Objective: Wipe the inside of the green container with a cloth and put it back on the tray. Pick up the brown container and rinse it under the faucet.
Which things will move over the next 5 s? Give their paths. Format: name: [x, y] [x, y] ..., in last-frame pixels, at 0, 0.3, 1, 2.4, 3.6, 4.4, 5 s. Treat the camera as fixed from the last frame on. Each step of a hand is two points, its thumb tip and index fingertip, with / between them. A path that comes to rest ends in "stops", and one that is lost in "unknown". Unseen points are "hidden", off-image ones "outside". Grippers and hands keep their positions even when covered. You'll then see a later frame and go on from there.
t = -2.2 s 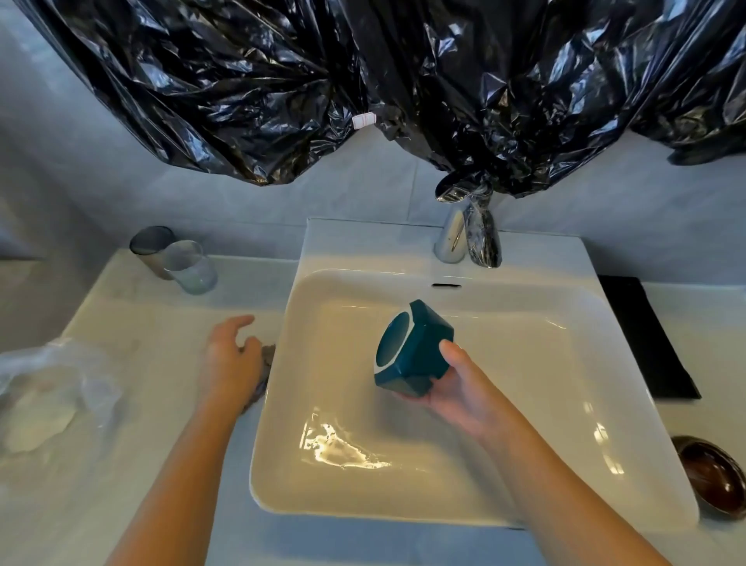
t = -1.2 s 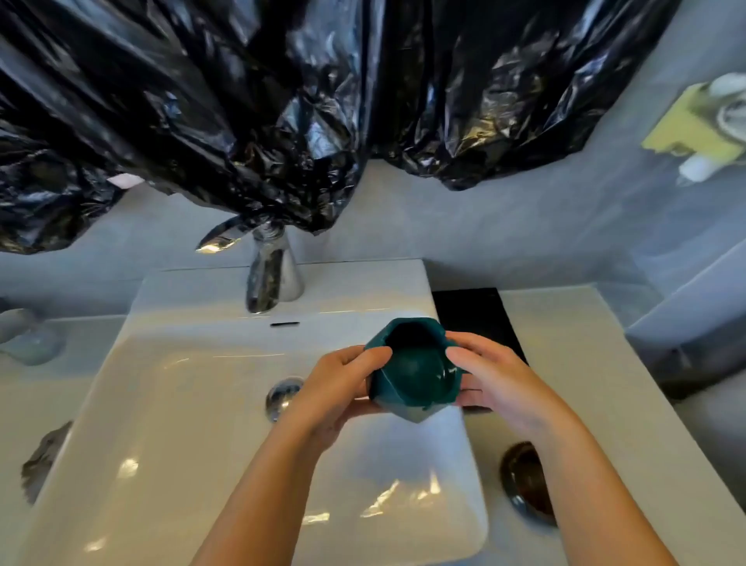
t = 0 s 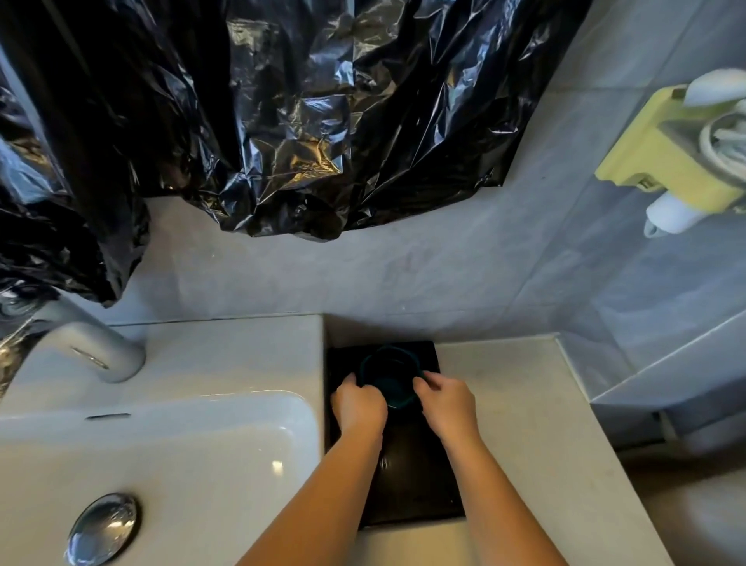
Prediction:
round brown ceramic container: hidden hidden outside outside outside [24, 531] outside
left hand: [362, 395]/[347, 372] [361, 398]/[345, 373] outside outside outside outside/[53, 553] outside/[93, 507]
right hand: [414, 376]/[423, 370] [414, 374]/[426, 365] outside [37, 555]/[25, 554] [82, 504]/[81, 491] [87, 491]/[84, 473] [73, 463]/[25, 488]

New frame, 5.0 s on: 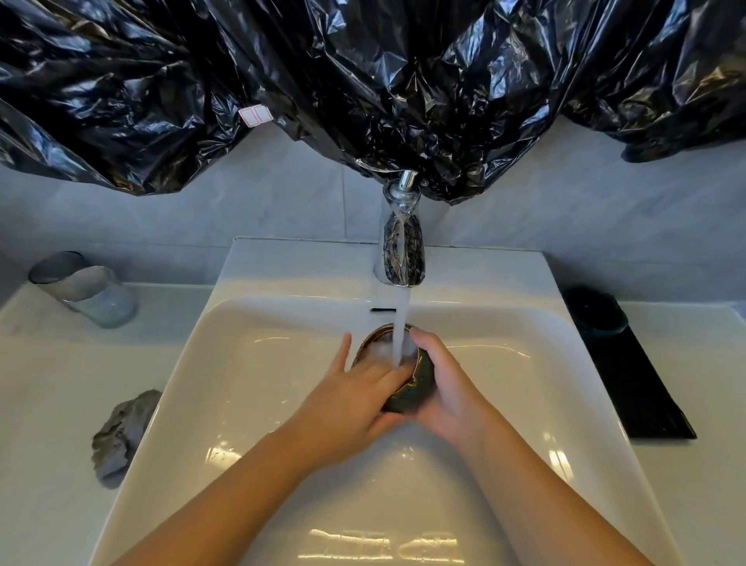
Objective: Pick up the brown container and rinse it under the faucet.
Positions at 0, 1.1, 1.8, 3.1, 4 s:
left hand: [403, 417]/[412, 369] [406, 405]/[404, 402] [389, 406]/[420, 378] [387, 319]/[407, 350] [383, 325]/[420, 350]
right hand: [405, 331]/[377, 342] [425, 328]/[379, 337] [428, 331]/[382, 339] [423, 326]/[391, 342] [391, 330]/[380, 330]

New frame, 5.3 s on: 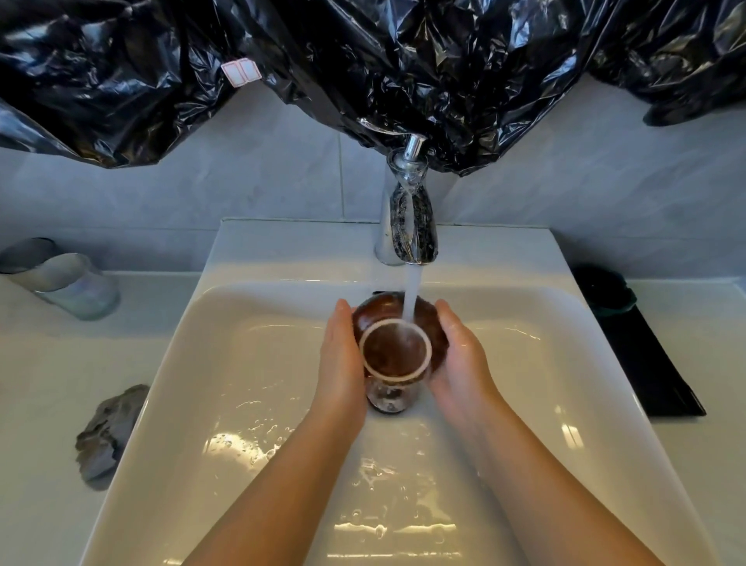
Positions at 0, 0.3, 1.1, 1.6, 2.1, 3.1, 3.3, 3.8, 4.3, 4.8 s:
round brown ceramic container: [399, 338] [398, 350] [406, 345] [414, 350] [404, 334] [407, 326] [394, 323] [401, 324] [404, 328] [411, 327]
left hand: [351, 297]/[381, 306] [389, 303]/[390, 302] [394, 296]/[403, 315] [401, 309]/[407, 319] [363, 312]/[402, 310] [419, 357]/[416, 360] [378, 300]/[386, 336] [408, 325]/[419, 323] [419, 347]/[417, 348] [424, 360]/[406, 347]
right hand: [428, 304]/[399, 315] [415, 309]/[395, 343] [421, 309]/[389, 328] [441, 305]/[406, 317] [430, 304]/[413, 278] [434, 301]/[387, 304] [405, 305]/[377, 306] [429, 300]/[380, 310] [438, 302]/[383, 313] [446, 300]/[386, 303]

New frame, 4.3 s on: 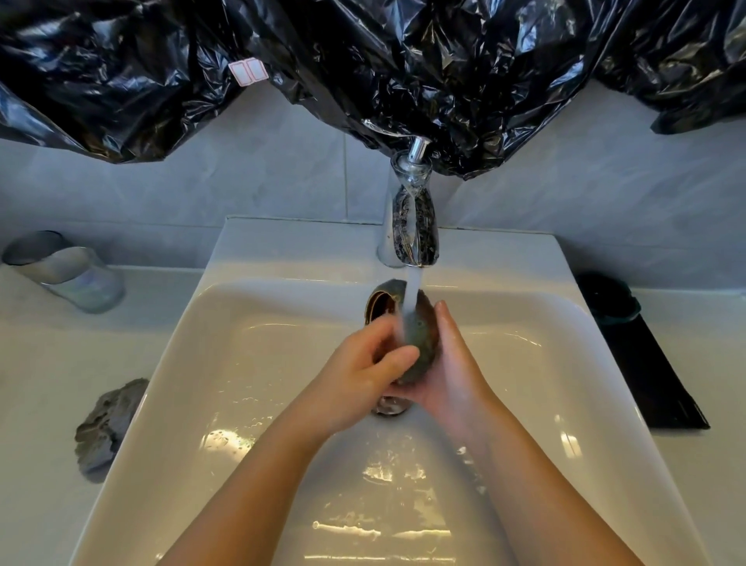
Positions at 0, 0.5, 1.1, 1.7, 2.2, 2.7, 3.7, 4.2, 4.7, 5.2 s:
round brown ceramic container: [403, 330] [411, 329] [392, 331] [397, 338] [390, 334] [410, 335] [412, 340] [399, 345] [402, 342] [393, 336]
left hand: [417, 350]/[416, 351] [423, 363]/[406, 349] [416, 380]/[393, 376] [378, 374]/[393, 356] [412, 385]/[396, 379] [426, 371]/[406, 373] [374, 360]/[398, 311] [368, 362]/[396, 318] [367, 359]/[389, 313] [377, 344]/[381, 311]
right hand: [439, 305]/[384, 315] [447, 303]/[386, 304] [422, 317]/[372, 320] [416, 320]/[390, 314] [416, 322]/[390, 313] [421, 327]/[407, 309] [431, 350]/[414, 306] [410, 357]/[400, 320] [420, 355]/[406, 310] [398, 330]/[406, 301]

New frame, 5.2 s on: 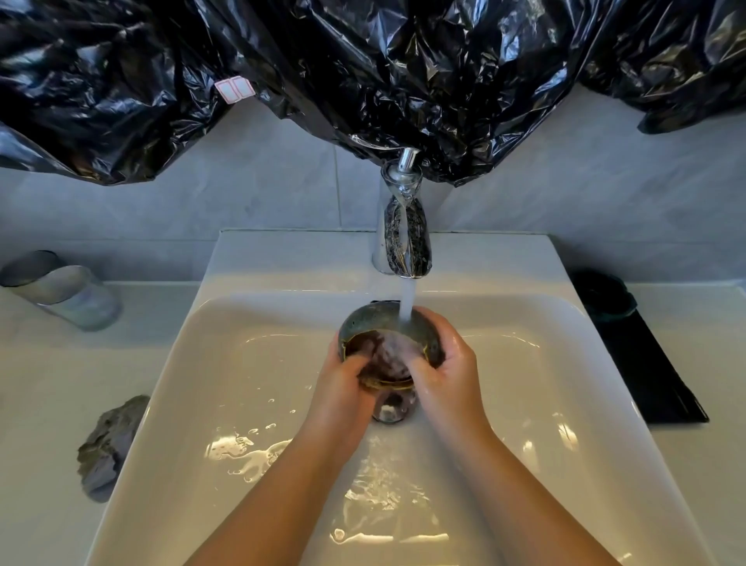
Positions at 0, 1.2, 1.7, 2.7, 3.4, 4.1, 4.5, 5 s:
round brown ceramic container: [390, 344] [410, 355] [396, 357] [396, 345] [415, 370] [404, 349] [405, 358] [404, 359]
left hand: [375, 352]/[378, 319] [414, 336]/[410, 298] [408, 325]/[388, 303] [375, 311]/[389, 333] [407, 408]/[418, 376] [410, 394]/[408, 383] [391, 397]/[396, 386] [388, 407]/[392, 364]
right hand: [395, 338]/[401, 309] [429, 313]/[387, 313] [406, 324]/[370, 319] [425, 312]/[388, 330] [419, 335]/[404, 316] [425, 334]/[390, 331] [424, 339]/[401, 336] [424, 335]/[399, 333]

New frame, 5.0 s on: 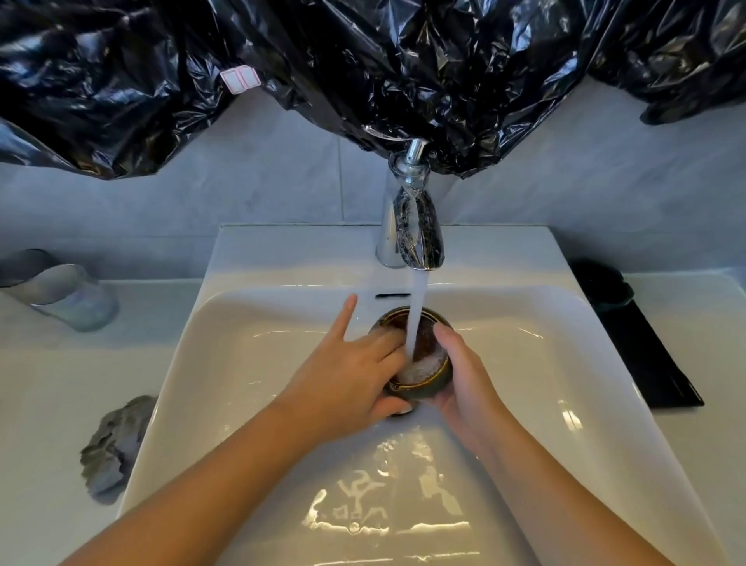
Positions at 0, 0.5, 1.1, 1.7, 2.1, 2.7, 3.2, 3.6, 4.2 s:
round brown ceramic container: [411, 352] [412, 347] [409, 357] [420, 356] [408, 372] [419, 353] [406, 354] [408, 354] [421, 348]
left hand: [399, 400]/[400, 357] [416, 402]/[412, 385] [417, 432]/[409, 408] [432, 399]/[406, 374] [417, 440]/[396, 411] [431, 397]/[412, 385] [445, 398]/[422, 383] [429, 395]/[418, 386] [403, 369]/[406, 329]
right hand: [431, 328]/[406, 326] [432, 328]/[413, 317] [427, 330]/[411, 321] [437, 331]/[411, 326] [417, 339]/[400, 345] [438, 330]/[416, 325] [428, 336]/[406, 328] [423, 338]/[403, 329] [422, 347]/[408, 329]

